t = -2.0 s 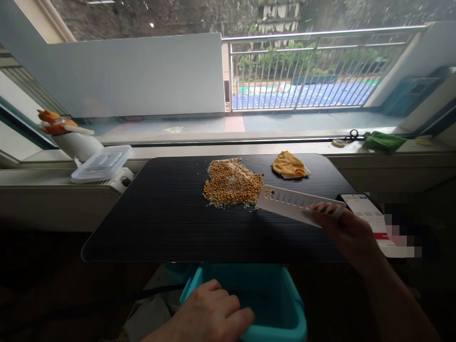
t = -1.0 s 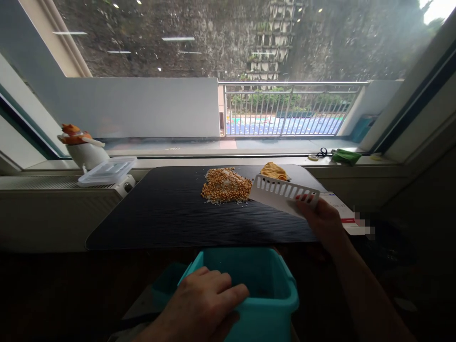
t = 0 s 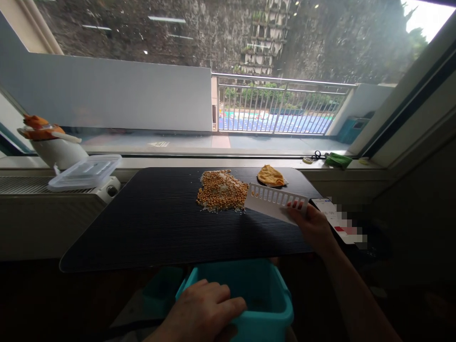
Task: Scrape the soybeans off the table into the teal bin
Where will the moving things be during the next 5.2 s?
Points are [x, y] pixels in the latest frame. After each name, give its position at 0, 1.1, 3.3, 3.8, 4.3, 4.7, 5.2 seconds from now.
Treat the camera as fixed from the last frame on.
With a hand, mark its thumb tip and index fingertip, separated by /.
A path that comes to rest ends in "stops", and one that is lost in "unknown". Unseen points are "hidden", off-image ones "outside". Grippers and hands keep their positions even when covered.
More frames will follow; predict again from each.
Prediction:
white slotted plastic scraper: [276, 203] [282, 206] [267, 229] [266, 199] [264, 200] [265, 207] [271, 215]
right hand: [287, 208]/[286, 206] [295, 211]/[293, 211] [284, 228]/[279, 228] [278, 204]/[275, 203] [275, 206]/[272, 204] [277, 212]/[273, 210] [285, 219]/[281, 217]

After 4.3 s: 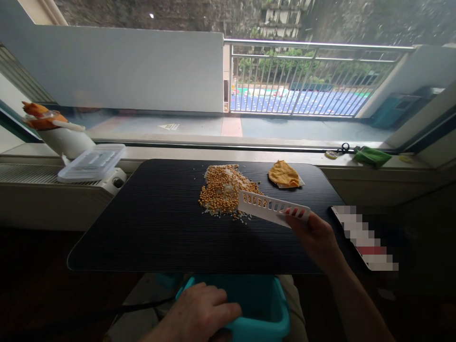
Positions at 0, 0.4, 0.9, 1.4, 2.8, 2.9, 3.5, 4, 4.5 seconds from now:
white slotted plastic scraper: [274, 209] [274, 219] [280, 230] [263, 250] [304, 213] [304, 213] [302, 215] [293, 225] [305, 218]
teal plastic bin: [238, 309] [236, 310] [231, 313] [228, 313] [234, 312] [236, 310] stops
right hand: [286, 218]/[283, 214] [288, 227]/[283, 222] [296, 238]/[292, 233] [283, 247]/[276, 243] [315, 222]/[316, 221] [316, 221]/[318, 222] [316, 224]/[316, 224] [311, 232]/[308, 229] [320, 230]/[317, 226]

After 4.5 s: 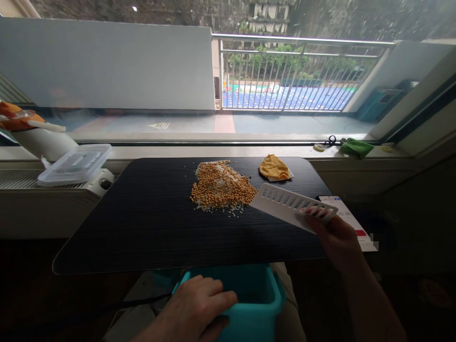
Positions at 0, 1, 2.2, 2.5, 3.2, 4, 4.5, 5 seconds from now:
white slotted plastic scraper: [293, 208] [285, 224] [259, 208] [243, 216] [260, 199] [257, 219] [262, 218] [255, 202]
teal plastic bin: [231, 300] [231, 302] [220, 304] [207, 305] [199, 303] [213, 303] stops
left hand: [218, 321]/[235, 310] [219, 318]/[235, 311] [207, 322]/[225, 315] [192, 319]/[209, 314] [187, 317]/[199, 314] [200, 317]/[216, 310] [201, 318]/[219, 308] [199, 318]/[215, 313]
right hand: [306, 218]/[304, 215] [301, 232]/[298, 227] [273, 214]/[272, 214] [259, 222]/[255, 220] [269, 206]/[272, 206] [272, 224]/[270, 221] [276, 225]/[273, 220] [267, 209]/[267, 209]

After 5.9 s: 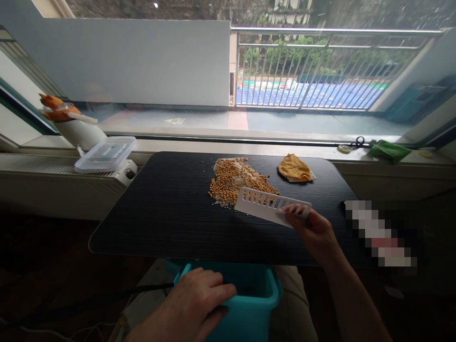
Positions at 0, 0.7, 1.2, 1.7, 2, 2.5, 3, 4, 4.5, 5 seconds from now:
white slotted plastic scraper: [273, 207] [257, 216] [289, 205] [285, 208] [270, 225] [281, 212] [283, 200] [287, 210] [284, 212] [282, 209]
right hand: [286, 213]/[285, 212] [275, 221]/[271, 220] [302, 214]/[302, 213] [298, 216]/[297, 213] [288, 231]/[284, 227] [297, 221]/[294, 217] [296, 208]/[296, 207] [302, 219]/[302, 216] [299, 219]/[299, 216] [296, 216]/[296, 216]

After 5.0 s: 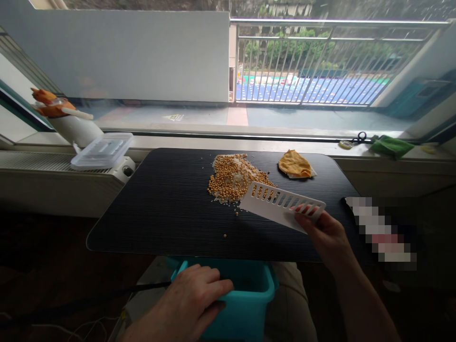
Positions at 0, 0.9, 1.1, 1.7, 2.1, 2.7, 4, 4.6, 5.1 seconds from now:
white slotted plastic scraper: [282, 206] [226, 238] [238, 240] [269, 196] [270, 199] [253, 228] [268, 221] [282, 196] [284, 201]
teal plastic bin: [224, 294] [195, 295] [192, 294] [218, 295] [218, 295] [212, 294] [214, 293] [218, 294] [220, 293]
left hand: [215, 304]/[230, 302] [181, 304]/[203, 291] [181, 305]/[201, 296] [207, 304]/[222, 302] [206, 302]/[223, 301] [201, 302]/[218, 297] [203, 301]/[220, 299] [207, 301]/[224, 299] [209, 302]/[225, 301]
right hand: [296, 213]/[296, 213] [246, 239]/[241, 240] [258, 242]/[252, 240] [281, 205]/[283, 207] [284, 208]/[285, 209] [270, 230]/[265, 228] [284, 226]/[280, 223] [293, 205]/[295, 204] [296, 210]/[297, 208]

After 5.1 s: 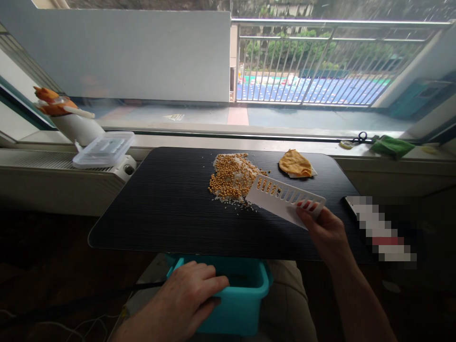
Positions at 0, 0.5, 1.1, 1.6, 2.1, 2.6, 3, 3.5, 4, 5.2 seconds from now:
white slotted plastic scraper: [284, 199] [280, 202] [276, 231] [274, 224] [293, 198] [288, 203] [290, 209] [270, 237] [306, 178] [257, 169]
right hand: [296, 208]/[298, 207] [295, 210]/[295, 209] [293, 239]/[286, 234] [292, 230]/[287, 227] [306, 207]/[307, 209] [303, 212]/[303, 212] [306, 217]/[305, 215] [291, 241]/[284, 236] [312, 188]/[310, 186] [262, 184]/[259, 175]

